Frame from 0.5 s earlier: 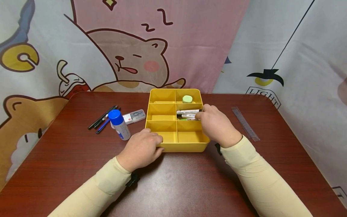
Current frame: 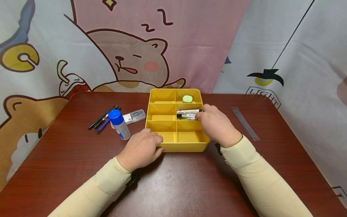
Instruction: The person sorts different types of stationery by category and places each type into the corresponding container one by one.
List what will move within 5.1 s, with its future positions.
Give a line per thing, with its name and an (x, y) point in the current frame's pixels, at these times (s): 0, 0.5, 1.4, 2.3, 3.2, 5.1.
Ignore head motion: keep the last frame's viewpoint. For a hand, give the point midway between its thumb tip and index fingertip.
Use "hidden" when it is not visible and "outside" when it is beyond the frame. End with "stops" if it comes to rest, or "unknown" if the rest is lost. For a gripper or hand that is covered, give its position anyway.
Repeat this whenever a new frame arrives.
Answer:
clear plastic ruler: (246, 124) (246, 124) (246, 124) (246, 124) (246, 124) (239, 119)
right hand: (204, 120) (203, 120) (203, 117) (223, 100) (248, 113) (246, 127)

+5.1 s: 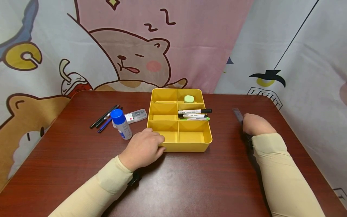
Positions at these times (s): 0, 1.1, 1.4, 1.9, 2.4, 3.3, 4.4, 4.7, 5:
clear plastic ruler: (241, 119) (239, 116) (239, 117) (239, 116) (238, 115) (237, 112) (234, 116) stops
right hand: (248, 128) (247, 124) (247, 124) (247, 122) (246, 121) (246, 116) (243, 118) (242, 119) (240, 121)

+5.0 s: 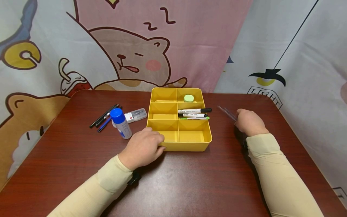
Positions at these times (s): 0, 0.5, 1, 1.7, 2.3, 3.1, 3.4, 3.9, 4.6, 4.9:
clear plastic ruler: (232, 116) (232, 116) (233, 107) (228, 99) (223, 100) (217, 104) (215, 104) (213, 106) (211, 107) (209, 107)
clear plastic ruler: (231, 118) (229, 118) (245, 127) stops
right hand: (240, 120) (240, 120) (238, 112) (231, 103) (225, 102) (217, 106) (216, 107) (214, 109) stops

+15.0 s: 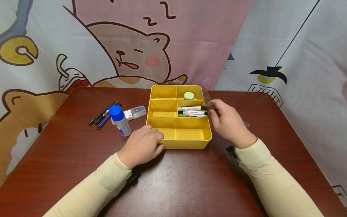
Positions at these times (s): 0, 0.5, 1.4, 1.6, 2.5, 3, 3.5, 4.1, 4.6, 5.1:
clear plastic ruler: (209, 107) (213, 109) (201, 118) (201, 118) (200, 122) (200, 122) (201, 122) (203, 122) stops
right hand: (212, 107) (213, 104) (206, 108) (205, 109) (204, 115) (203, 115) (206, 115) (209, 115) (209, 114) (212, 113)

